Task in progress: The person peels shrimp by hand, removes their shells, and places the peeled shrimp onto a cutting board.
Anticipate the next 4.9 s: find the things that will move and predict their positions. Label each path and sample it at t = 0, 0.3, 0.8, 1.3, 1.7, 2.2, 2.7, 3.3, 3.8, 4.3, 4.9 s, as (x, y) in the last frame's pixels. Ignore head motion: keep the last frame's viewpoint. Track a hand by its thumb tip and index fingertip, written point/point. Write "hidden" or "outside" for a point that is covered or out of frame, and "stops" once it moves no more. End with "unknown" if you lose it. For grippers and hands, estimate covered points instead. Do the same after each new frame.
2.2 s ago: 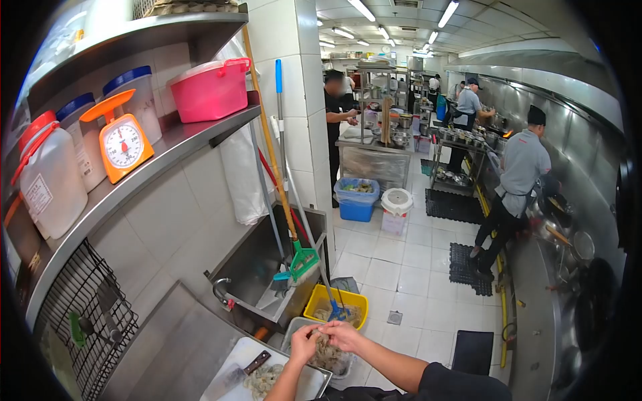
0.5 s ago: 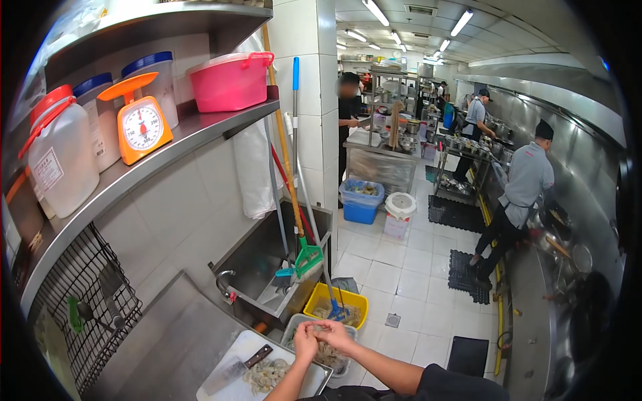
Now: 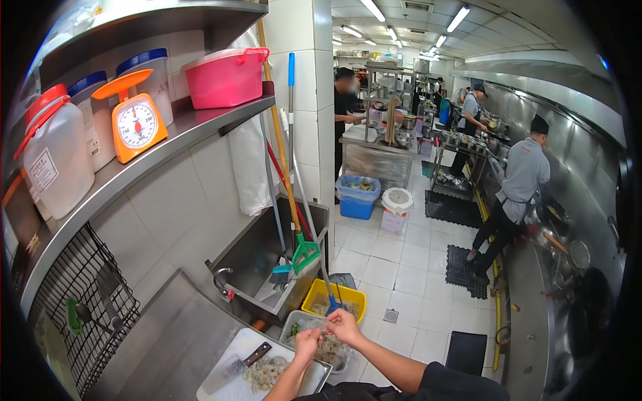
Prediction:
raw shrimp: (326, 325) (324, 321) (326, 320) (322, 320) (321, 320) (318, 314) (328, 319) (330, 336) (236, 393) hidden hidden
left hand: (320, 330)/(324, 337) (315, 329)/(318, 331) (327, 326)/(326, 318) (321, 323)/(321, 318) (320, 325)/(319, 317) (313, 322)/(311, 311) (327, 322)/(326, 322) (296, 362)/(295, 348) outside outside outside
right hand: (326, 324)/(328, 321) (328, 317)/(333, 315) (327, 320)/(330, 319) (324, 321)/(328, 319) (323, 324)/(327, 321) (327, 318)/(326, 313) (329, 320)/(333, 318) (325, 338)/(323, 335) (235, 392)/(229, 389) outside outside

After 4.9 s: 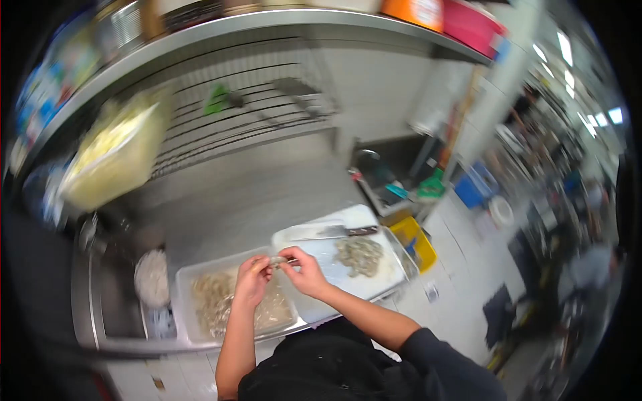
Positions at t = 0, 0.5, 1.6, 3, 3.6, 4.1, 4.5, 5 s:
raw shrimp: (277, 262) (410, 232) (439, 236) (433, 242) (426, 230) (438, 239) (438, 238) (454, 234)
left hand: (267, 260)/(268, 260) (404, 239)/(408, 229) (439, 241)/(440, 236) (430, 240)/(434, 239) (422, 233)/(425, 228) (436, 239)/(441, 232) (432, 241)/(429, 249) (424, 242)/(419, 236)
right hand: (284, 264)/(282, 255) (418, 235)/(419, 230) (441, 237)/(442, 235) (435, 242)/(437, 244) (442, 243)/(445, 242) (437, 240)/(438, 237) (442, 238)/(445, 237) (456, 236)/(459, 237)

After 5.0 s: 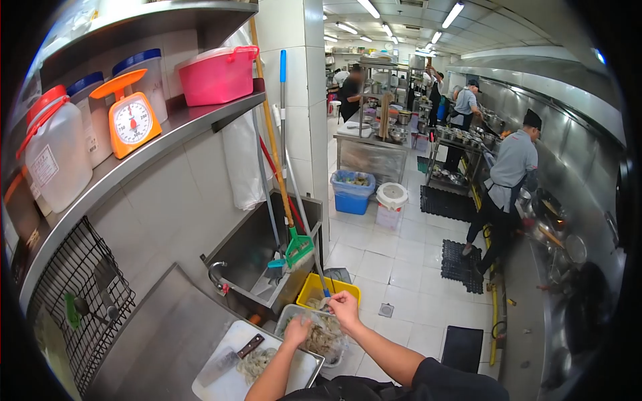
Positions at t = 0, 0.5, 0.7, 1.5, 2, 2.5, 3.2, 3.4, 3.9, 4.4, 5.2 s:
raw shrimp: (325, 302) (319, 315) (327, 311) hidden hidden hidden hidden hidden hidden hidden hidden
raw shrimp: hidden hidden hidden hidden outside (245, 371) (311, 313) (312, 312) (305, 318) (305, 320) (317, 310)
left hand: (308, 320)/(302, 316) (315, 316)/(316, 314) (282, 320)/(287, 324) outside outside (247, 376)/(237, 357) (309, 316)/(305, 303) (310, 313)/(311, 307) (307, 318)/(308, 313) (307, 320)/(308, 316) (317, 312)/(323, 316)
right hand: (328, 302)/(333, 300) (322, 315)/(324, 313) (321, 313)/(322, 310) outside outside (248, 372)/(245, 368) (322, 307)/(321, 304) (315, 310)/(315, 308) (308, 314)/(308, 313) (309, 315)/(312, 316) (317, 304)/(318, 300)

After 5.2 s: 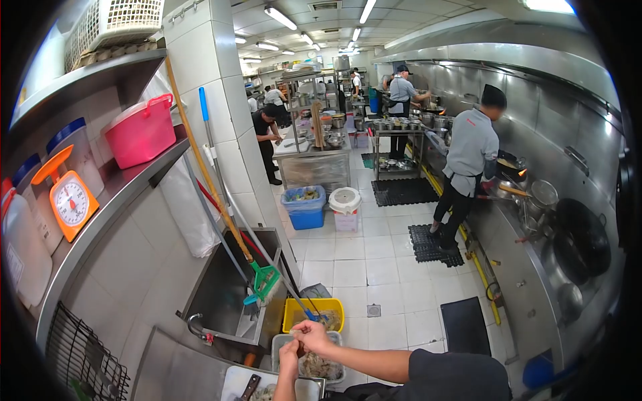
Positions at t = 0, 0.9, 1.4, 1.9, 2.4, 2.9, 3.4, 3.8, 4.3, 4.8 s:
raw shrimp: (297, 338) (303, 333) (261, 392) hidden hidden hidden hidden hidden hidden hidden
raw shrimp: hidden hidden hidden hidden hidden outside (271, 372) (294, 340) (298, 342) (292, 365)
left hand: (297, 340)/(304, 342) (296, 359)/(286, 355) outside outside unknown
right hand: (295, 333)/(295, 329) (301, 331)/(306, 325) (264, 400)/(255, 394) outside outside outside (278, 374)/(276, 371) (299, 336)/(297, 334) (301, 339)/(300, 335) (292, 363)/(291, 362)

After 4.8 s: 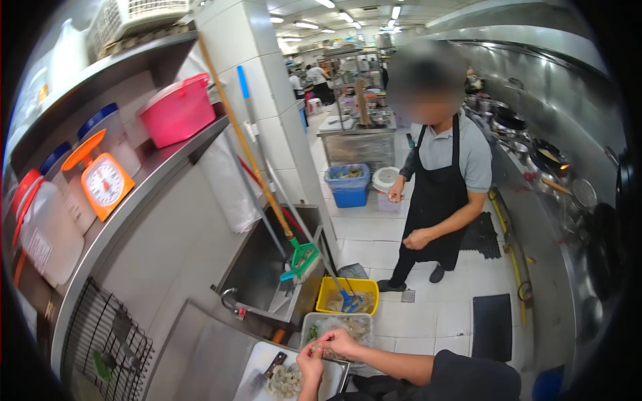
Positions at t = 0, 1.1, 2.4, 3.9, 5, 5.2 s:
raw shrimp: (320, 346) (313, 363) (340, 337) (341, 342) (283, 373) (275, 379)
left hand: (322, 348)/(318, 342) (307, 367)/(309, 358) (315, 341)/(317, 336) (334, 343)/(333, 346) outside outside
right hand: (320, 345)/(319, 343) (315, 357)/(315, 356) (345, 336)/(346, 331) (345, 341)/(347, 336) (283, 373)/(281, 369) (277, 382)/(273, 377)

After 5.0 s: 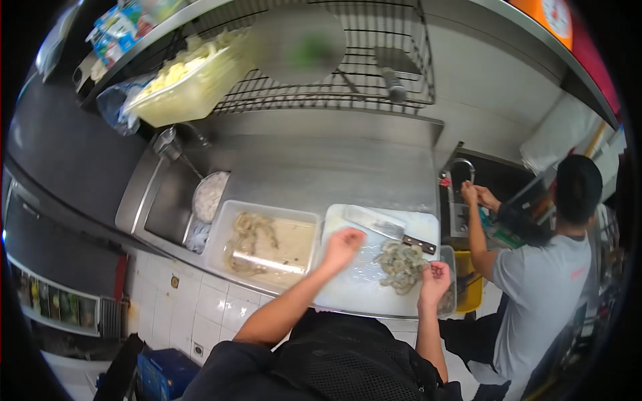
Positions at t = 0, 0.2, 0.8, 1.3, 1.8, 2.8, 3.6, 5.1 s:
raw shrimp: hidden hidden hidden (311, 237) (448, 285) (477, 287) (473, 289) (485, 292)
left hand: (361, 237)/(363, 236) (271, 225)/(270, 223) (253, 237)/(252, 230) (304, 237)/(303, 228) (445, 287)/(453, 280) (474, 290)/(478, 286) (478, 279)/(478, 280) (484, 295)/(483, 290)
right hand: (425, 266)/(430, 263) (414, 262)/(419, 256) (381, 272)/(385, 269) (380, 283)/(385, 276) (448, 294)/(452, 288) (479, 288)/(479, 285) (480, 295)/(481, 295) (486, 295)/(487, 292)

